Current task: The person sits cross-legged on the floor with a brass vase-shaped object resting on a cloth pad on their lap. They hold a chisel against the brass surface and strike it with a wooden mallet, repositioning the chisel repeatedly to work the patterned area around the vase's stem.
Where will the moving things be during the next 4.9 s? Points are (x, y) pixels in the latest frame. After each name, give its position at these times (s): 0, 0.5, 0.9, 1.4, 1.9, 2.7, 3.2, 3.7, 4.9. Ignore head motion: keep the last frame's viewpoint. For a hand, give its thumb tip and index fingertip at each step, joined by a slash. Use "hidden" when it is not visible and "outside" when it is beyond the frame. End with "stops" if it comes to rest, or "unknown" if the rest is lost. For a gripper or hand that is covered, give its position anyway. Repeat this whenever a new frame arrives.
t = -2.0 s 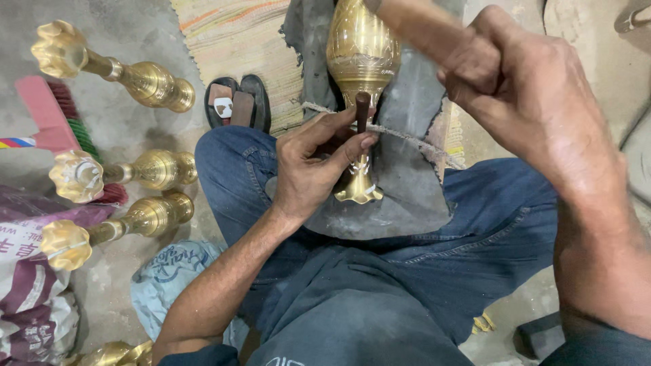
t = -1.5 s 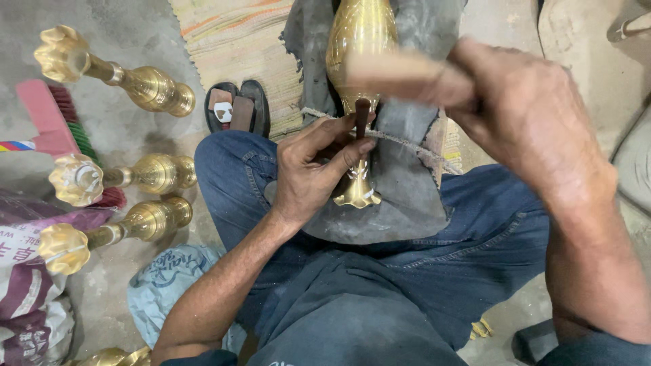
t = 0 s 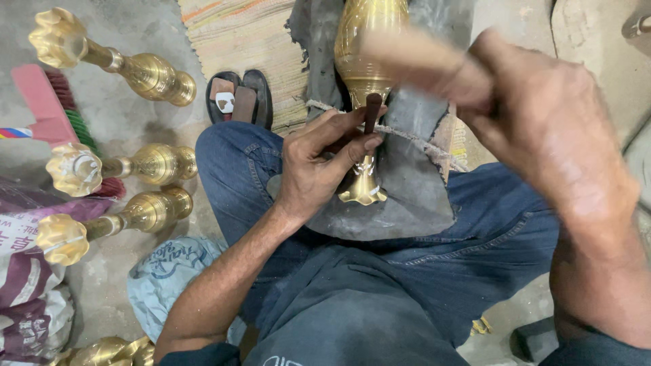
wooden mallet: (463, 78) (465, 78) (469, 88) (467, 68) (466, 37) (470, 71) (473, 73) (466, 79) (486, 105)
left hand: (376, 144)/(372, 111) (376, 145)/(374, 115) (375, 144)/(370, 114) (373, 139)/(367, 110) (376, 138)/(368, 109) (377, 147)/(375, 118) (376, 151)/(380, 119) (376, 145)/(368, 121) (390, 142)/(389, 125)
right hand: (462, 102)/(488, 69) (467, 94)/(490, 67) (467, 100)/(488, 66) (459, 93)/(480, 61) (457, 78)/(470, 42) (456, 88)/(475, 56) (458, 103)/(480, 67) (465, 99)/(483, 65) (478, 117)/(481, 81)

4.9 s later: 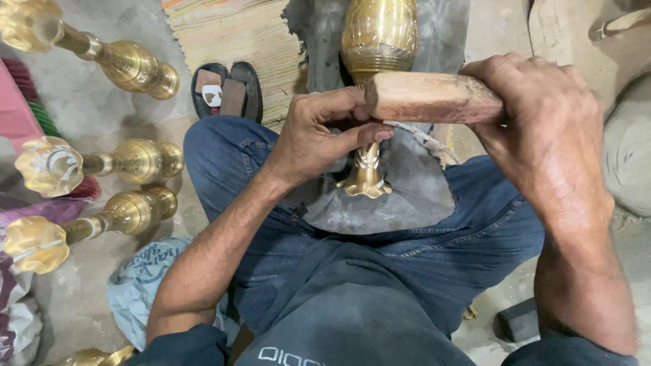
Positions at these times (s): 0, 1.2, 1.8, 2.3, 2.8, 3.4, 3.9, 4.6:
wooden mallet: (478, 100) (505, 61) (494, 77) (505, 75) (479, 92) (493, 105) (502, 102) (490, 114)
dark metal chisel: hidden (381, 107) (380, 108) (379, 110) (375, 115) (400, 114) (404, 110) hidden
left hand: (384, 137)/(382, 120) (380, 139)/(387, 113) (379, 141)/(387, 111) (378, 142)/(385, 114) (379, 139)/(382, 113) (394, 140)/(396, 111) (391, 140)/(395, 110) (372, 155)/(382, 130)
right hand: (470, 112)/(474, 76) (481, 92)/(509, 65) (489, 108)/(511, 85) (480, 97)/(509, 70) (497, 101)/(511, 84) (485, 112)/(514, 91) (501, 123)/(521, 96) (487, 115)/(504, 96)

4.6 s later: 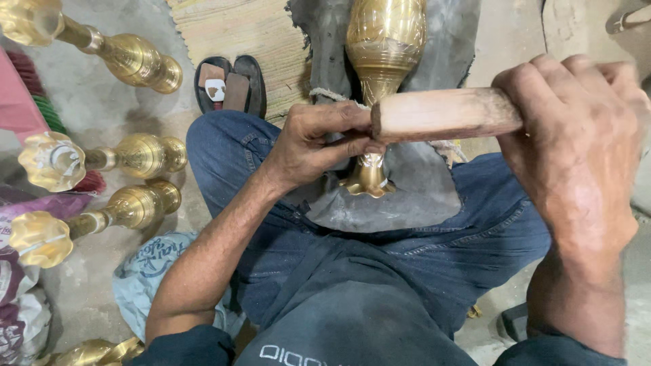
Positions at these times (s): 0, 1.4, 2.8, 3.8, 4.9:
wooden mallet: (498, 111) (398, 45) (418, 65) (406, 68) (411, 73)
dark metal chisel: hidden (315, 131) hidden (328, 127) (333, 127)
left hand: (377, 151)/(387, 126) (337, 142)/(317, 119) (340, 143)/(324, 128) (342, 141)/(323, 117) (344, 140)/(327, 115)
right hand: (495, 112)/(514, 92) (402, 53)/(394, 21) (431, 53)/(437, 39) (421, 75)/(438, 51) (416, 71)/(426, 41)

